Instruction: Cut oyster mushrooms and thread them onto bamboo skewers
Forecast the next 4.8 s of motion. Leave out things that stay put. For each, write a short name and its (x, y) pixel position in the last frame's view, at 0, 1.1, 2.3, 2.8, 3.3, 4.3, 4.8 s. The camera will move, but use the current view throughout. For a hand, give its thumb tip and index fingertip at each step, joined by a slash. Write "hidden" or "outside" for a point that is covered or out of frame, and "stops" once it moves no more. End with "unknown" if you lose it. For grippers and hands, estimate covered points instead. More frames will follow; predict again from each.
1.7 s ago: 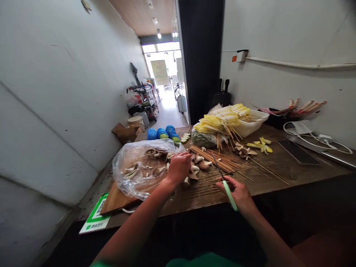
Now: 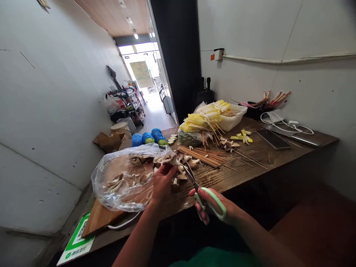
green-handled scissors: (200, 193) (206, 194) (213, 187) hidden hidden (207, 189) (212, 183)
broad oyster mushroom: (169, 159) (185, 169) (193, 168) stops
small oyster mushroom: hidden hidden hidden (144, 177) (147, 165) (187, 158) hidden
left hand: (177, 167)/(175, 165) (185, 167)/(184, 164) (132, 178)/(135, 178) (137, 180)/(140, 177) (152, 169)/(154, 166) (189, 166)/(188, 169) (172, 161)/(171, 163)
right hand: (197, 188)/(191, 196) (198, 196)/(199, 184) (203, 190)/(204, 185) unknown

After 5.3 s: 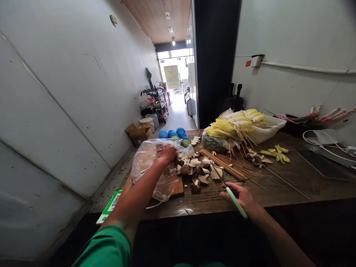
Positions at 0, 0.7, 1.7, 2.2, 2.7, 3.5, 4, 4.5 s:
green-handled scissors: (229, 192) (218, 188) (234, 186) (226, 192) (231, 188) (233, 189) stops
long-stemmed oyster mushroom: hidden (195, 163) (210, 185) stops
pale oyster mushroom: hidden hidden hidden (198, 162) (208, 164) hidden hidden hidden
right hand: (221, 194)/(221, 187) (210, 190)/(212, 180) (224, 187)/(224, 186) (219, 196)/(216, 195) (222, 189)/(224, 194) (226, 185)/(225, 189) stops

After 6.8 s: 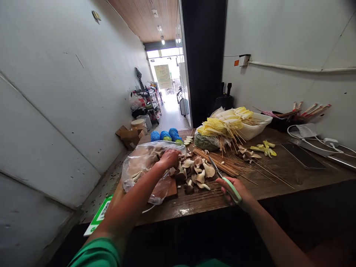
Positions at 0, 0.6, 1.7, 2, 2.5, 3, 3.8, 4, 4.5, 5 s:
green-handled scissors: (225, 182) (216, 183) (218, 185) (220, 181) (224, 184) (219, 185) (217, 179) (219, 180) (227, 182) (226, 182)
small oyster mushroom: hidden (183, 158) (198, 161) (200, 159) hidden hidden hidden hidden hidden hidden
left hand: (179, 159)/(182, 157) (183, 155)/(183, 160) (197, 167)/(197, 162) (200, 163)/(199, 156) (180, 158)/(183, 158) (185, 152)/(186, 151) (202, 158)/(198, 158) (202, 158)/(200, 159) (171, 160)/(171, 161) (168, 161)/(165, 163)
right hand: (217, 180)/(219, 185) (208, 186)/(209, 185) (207, 184)/(211, 189) (211, 178)/(215, 184) (216, 182)/(215, 184) (211, 186)/(210, 184) (208, 181)/(211, 186) (209, 179)/(213, 186) (219, 177)/(219, 182) (219, 177)/(220, 183)

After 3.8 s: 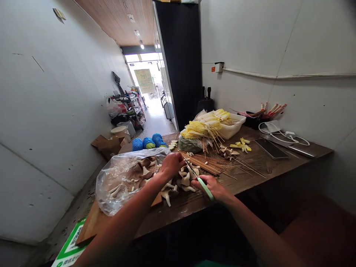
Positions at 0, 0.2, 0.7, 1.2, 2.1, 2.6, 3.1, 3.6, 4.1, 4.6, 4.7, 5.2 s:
green-handled scissors: (201, 182) (202, 182) (210, 183) (209, 183) (204, 184) (210, 181) (210, 183) (209, 183) (210, 183) (210, 184) (210, 184) (202, 188)
small oyster mushroom: hidden hidden hidden (152, 167) (183, 161) (181, 164) hidden hidden hidden hidden hidden hidden
left hand: (185, 162)/(182, 163) (186, 162)/(184, 163) (155, 169)/(154, 170) (152, 170)/(149, 172) (183, 162)/(183, 163) (180, 165)/(181, 163) (144, 167)/(146, 163) (151, 163)/(154, 162) (152, 169)/(150, 170) (148, 173)/(157, 170) (147, 175)/(154, 173) (157, 161)/(157, 160)
right hand: (191, 184)/(196, 189) (193, 183)/(197, 189) (203, 179)/(204, 184) (202, 179)/(204, 185) (195, 189)/(198, 190) (201, 181)/(204, 184) (204, 179)/(205, 185) (204, 179)/(204, 184) (204, 179)/(203, 184) (203, 180)/(202, 184) (203, 180)/(202, 185) (194, 191)/(194, 190)

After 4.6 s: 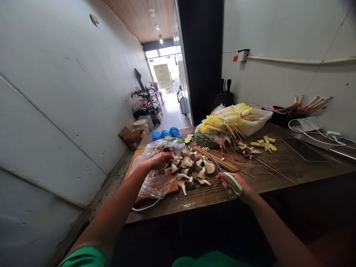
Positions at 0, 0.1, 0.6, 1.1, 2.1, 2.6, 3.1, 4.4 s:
green-handled scissors: (226, 179) (226, 178) (220, 182) (226, 179) (224, 179) (226, 178) (227, 178) (299, 166)
small oyster mushroom: hidden hidden (179, 153) (200, 152) (193, 154) hidden hidden hidden
left hand: (166, 161)/(173, 160) (165, 163)/(171, 162) (175, 151)/(175, 150) (195, 152)/(193, 153) (192, 157)/(191, 154) unknown
right hand: (219, 173)/(217, 178) (219, 174)/(217, 178) (209, 183)/(209, 182) (213, 180)/(216, 184) (218, 172)/(218, 178) (219, 172)/(217, 177) (219, 172)/(218, 178) (298, 168)/(296, 162)

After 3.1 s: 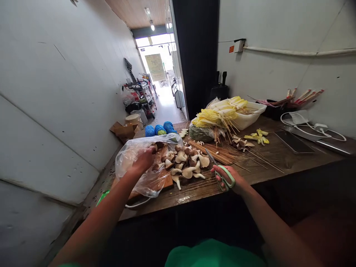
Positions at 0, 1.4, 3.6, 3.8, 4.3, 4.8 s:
green-handled scissors: (221, 172) (290, 158) (271, 151) stops
brown-capped oyster mushroom: hidden hidden (199, 151) (202, 153) (204, 156) (206, 162)
right hand: (213, 166)/(212, 171) (288, 160)/(287, 154) (203, 155)/(202, 152) (203, 157)/(203, 156) (206, 161)/(207, 162) (207, 161)/(209, 162)

